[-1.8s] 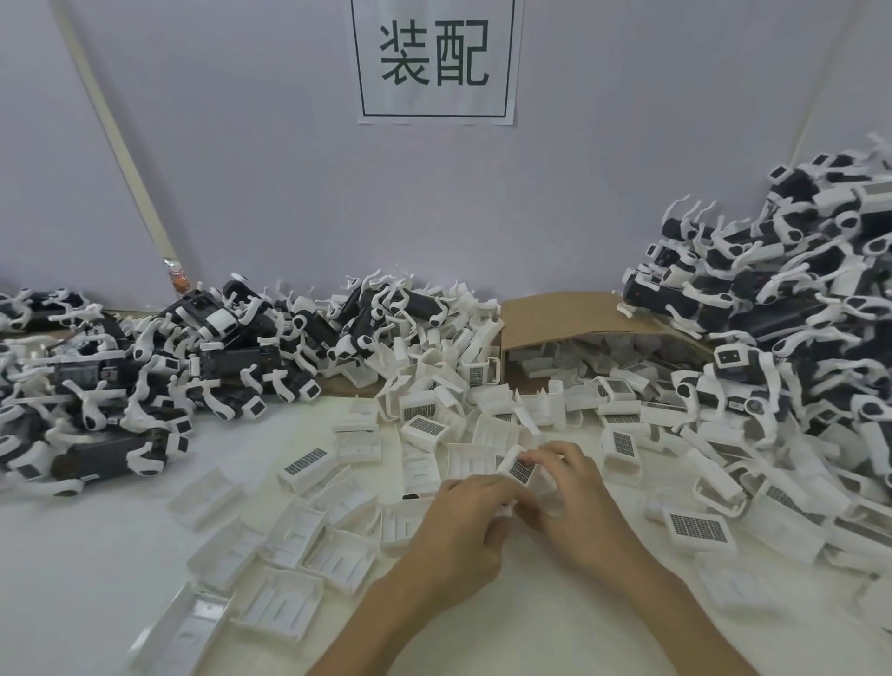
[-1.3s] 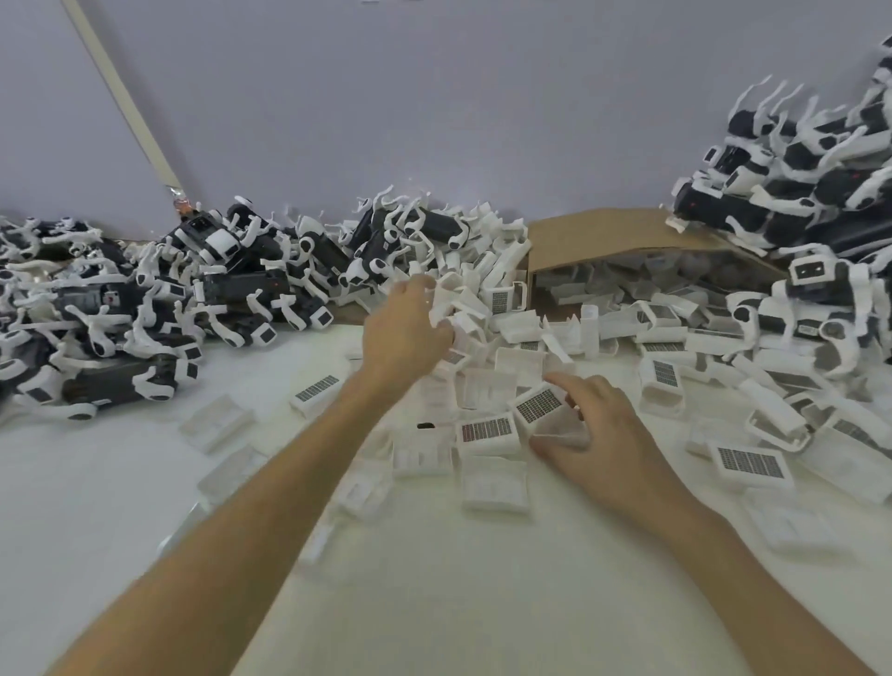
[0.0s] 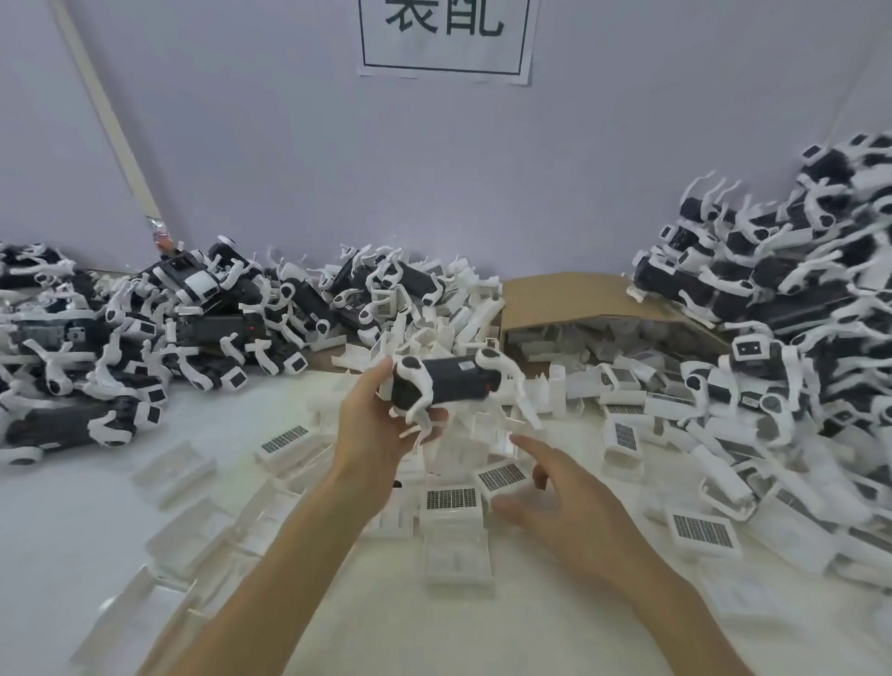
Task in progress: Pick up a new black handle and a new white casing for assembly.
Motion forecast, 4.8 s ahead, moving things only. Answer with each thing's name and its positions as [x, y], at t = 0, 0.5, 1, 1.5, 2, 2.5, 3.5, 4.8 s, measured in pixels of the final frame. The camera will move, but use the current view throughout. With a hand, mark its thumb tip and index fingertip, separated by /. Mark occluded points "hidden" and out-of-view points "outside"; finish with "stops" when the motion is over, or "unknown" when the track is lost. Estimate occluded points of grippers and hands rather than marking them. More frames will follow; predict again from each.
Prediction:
black handle body with white legs: [453, 381] [453, 412] [463, 423] [507, 472] [513, 481] [512, 485] [512, 490] [515, 495]
white casing with grid panel: [503, 481] [524, 466] [549, 444] [510, 427] [520, 431] [549, 446] [509, 453] [521, 480]
left hand: [396, 364]/[426, 371] [400, 392]/[437, 402] [412, 394]/[446, 408] [465, 417]/[489, 421] [478, 426]/[494, 432] [473, 424]/[495, 437] [475, 426]/[496, 436] [476, 420]/[490, 425]
right hand: [488, 494]/[498, 430] [492, 481]/[514, 448] [559, 418]/[579, 468] [522, 435]/[516, 415] [524, 449]/[514, 443] [545, 438]/[541, 442] [525, 465]/[521, 452] [523, 459]/[482, 488]

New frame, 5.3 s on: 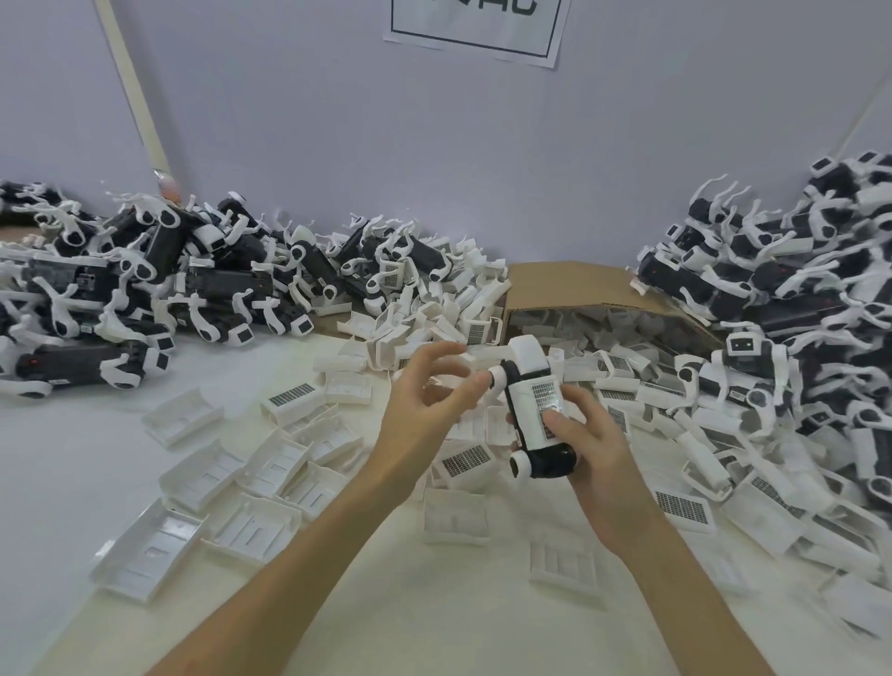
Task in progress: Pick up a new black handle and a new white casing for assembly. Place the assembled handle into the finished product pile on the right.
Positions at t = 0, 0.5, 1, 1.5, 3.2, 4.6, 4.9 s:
black handle body with white legs: [534, 415] [514, 427] [510, 417] [498, 426] [562, 363] hidden hidden
white casing with grid panel: [539, 408] [521, 434] [514, 420] [503, 431] [566, 350] hidden hidden
white casing with grid panel: [616, 420] [616, 420] [616, 420] [616, 420] hidden [599, 441] [591, 448]
left hand: [486, 370]/[471, 345] [511, 410]/[504, 366] [499, 404]/[488, 366] [496, 400]/[488, 383] [453, 375]/[455, 364] [157, 323]/[127, 305] [192, 314]/[187, 323]
right hand: [533, 410]/[533, 385] [515, 421]/[522, 400] [507, 441]/[515, 405] [513, 431]/[509, 405] [594, 360]/[562, 356] [576, 457]/[586, 423] [572, 474]/[571, 431]

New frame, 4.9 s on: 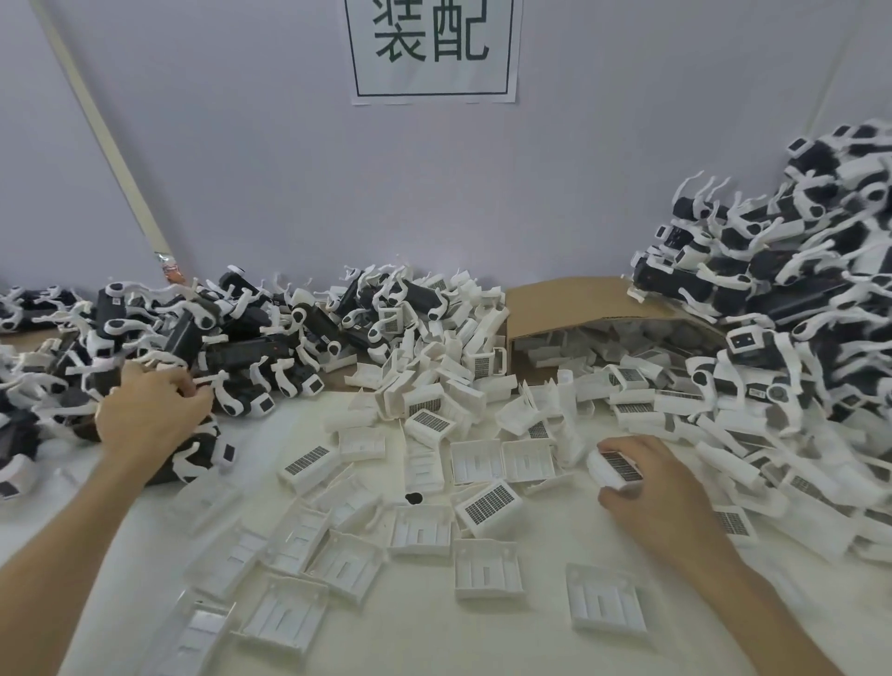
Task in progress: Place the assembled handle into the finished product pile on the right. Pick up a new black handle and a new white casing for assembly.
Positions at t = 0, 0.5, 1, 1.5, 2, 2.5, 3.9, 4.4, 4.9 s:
black handle body with white legs: hidden [313, 383] [381, 338] [434, 331] [509, 430] [524, 446] [489, 429] [522, 473] [514, 469]
white casing with grid panel: [616, 470] [616, 469] [628, 462] [602, 456] [544, 486] [570, 454] [561, 472] [570, 433] [534, 442]
left hand: [203, 394]/[198, 404] [387, 380]/[375, 407] [365, 327]/[383, 308] [384, 288]/[402, 271] [473, 389]/[503, 365] [514, 431]/[531, 427] [451, 390]/[504, 407] [541, 458]/[535, 442] [531, 442]/[531, 436]
right hand: [601, 500]/[592, 455] [598, 495]/[590, 452] [598, 479]/[602, 432] [590, 417]/[566, 413] [526, 465]/[508, 451] [557, 467]/[539, 418] [511, 477]/[517, 445] [569, 448]/[562, 406] [528, 451]/[544, 435]

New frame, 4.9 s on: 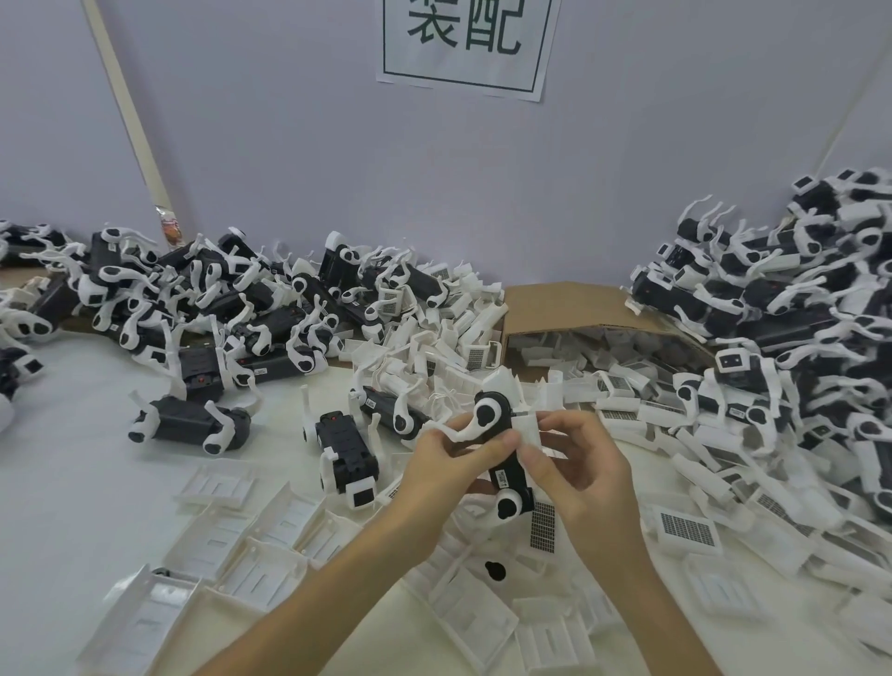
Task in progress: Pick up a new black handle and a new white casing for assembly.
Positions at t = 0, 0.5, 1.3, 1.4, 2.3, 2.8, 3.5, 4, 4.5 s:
black handle body with white legs: [503, 456] [497, 447] [505, 444] [508, 446] [516, 441] [516, 439] [526, 462] [544, 448] hidden
white casing with grid panel: [527, 432] [511, 437] [512, 430] [514, 431] [517, 437] [516, 438] [523, 467] [554, 441] hidden
black handle body with white legs: [392, 410] [392, 410] [392, 410] [392, 410] [392, 410] [392, 410] [392, 410] [410, 426] [410, 422]
left hand: [523, 431]/[523, 426] [510, 423]/[516, 422] [507, 425]/[518, 423] [508, 426]/[518, 427] [531, 440]/[540, 428] [525, 430]/[539, 418] [555, 488]/[551, 459] [435, 410]/[425, 388] [430, 410]/[431, 411]
right hand: [520, 440]/[536, 427] [530, 447]/[520, 419] [529, 433]/[522, 406] [536, 437]/[528, 415] [514, 442]/[497, 431] [527, 435]/[501, 428] [545, 442]/[557, 401] [579, 433]/[560, 425] [820, 258]/[808, 250]

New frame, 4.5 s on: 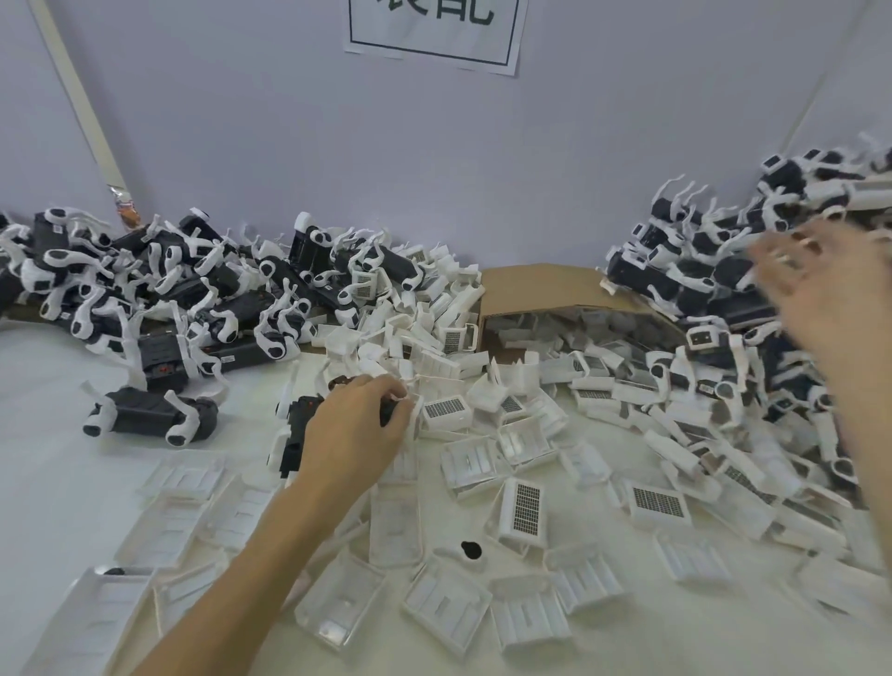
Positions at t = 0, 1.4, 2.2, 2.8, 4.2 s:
black handle body with white legs: [383, 407] [451, 374] [481, 401] [438, 407] [437, 411]
white casing with grid panel: [446, 413] [534, 457] [537, 445] hidden hidden
left hand: [404, 394]/[406, 395] [422, 375]/[439, 367] [482, 403]/[455, 385] [451, 374]/[465, 392] [412, 365]/[431, 366]
right hand: [788, 234]/[776, 227] [526, 407]/[492, 418] [500, 433]/[502, 393] [463, 467]/[458, 425] [463, 476]/[463, 432]

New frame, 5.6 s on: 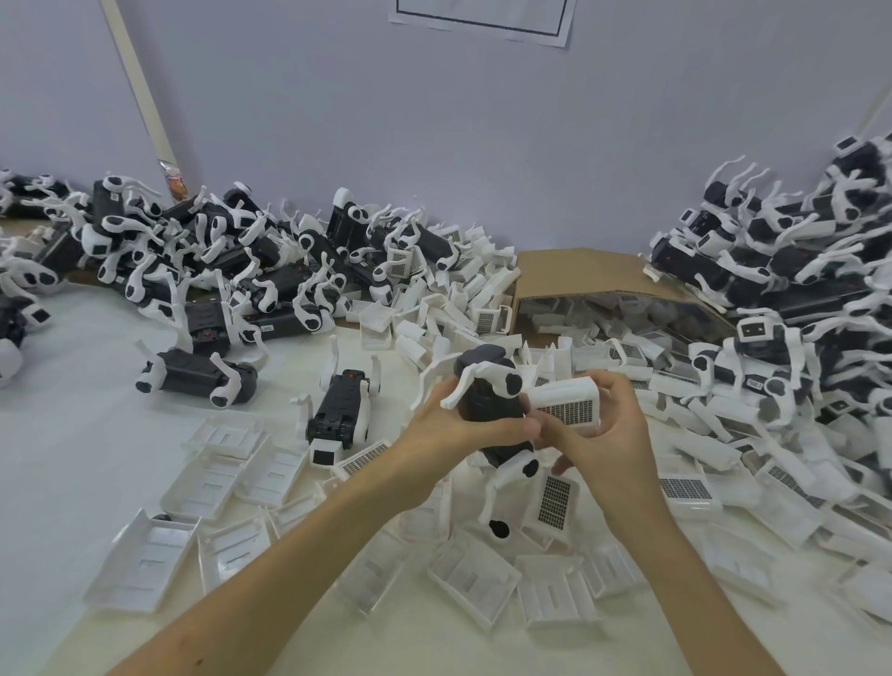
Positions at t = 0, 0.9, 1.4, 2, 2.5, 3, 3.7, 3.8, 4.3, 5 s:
black handle body with white legs: [495, 414] [511, 441] [507, 432] [503, 430] [496, 425] [495, 426] [492, 421] [494, 418] [486, 416] [495, 416]
white casing with grid panel: [566, 406] [559, 411] [534, 403] [526, 406] [523, 406] [523, 415] [524, 419] [523, 418] [515, 406] [523, 388]
left hand: [537, 431]/[527, 405] [534, 456]/[535, 409] [535, 443]/[523, 407] [524, 434]/[525, 397] [528, 395]/[528, 402] [530, 396]/[545, 396] [527, 391]/[537, 413] [530, 392]/[538, 401] [528, 409]/[529, 401] [490, 358]/[542, 389]
right hand: [528, 417]/[568, 380] [542, 439]/[555, 366] [539, 430]/[531, 369] [530, 425]/[518, 403] [522, 432]/[523, 410] [526, 440]/[522, 414] [506, 435]/[510, 406] [506, 437]/[511, 405] [517, 435]/[511, 393] [542, 411]/[533, 373]

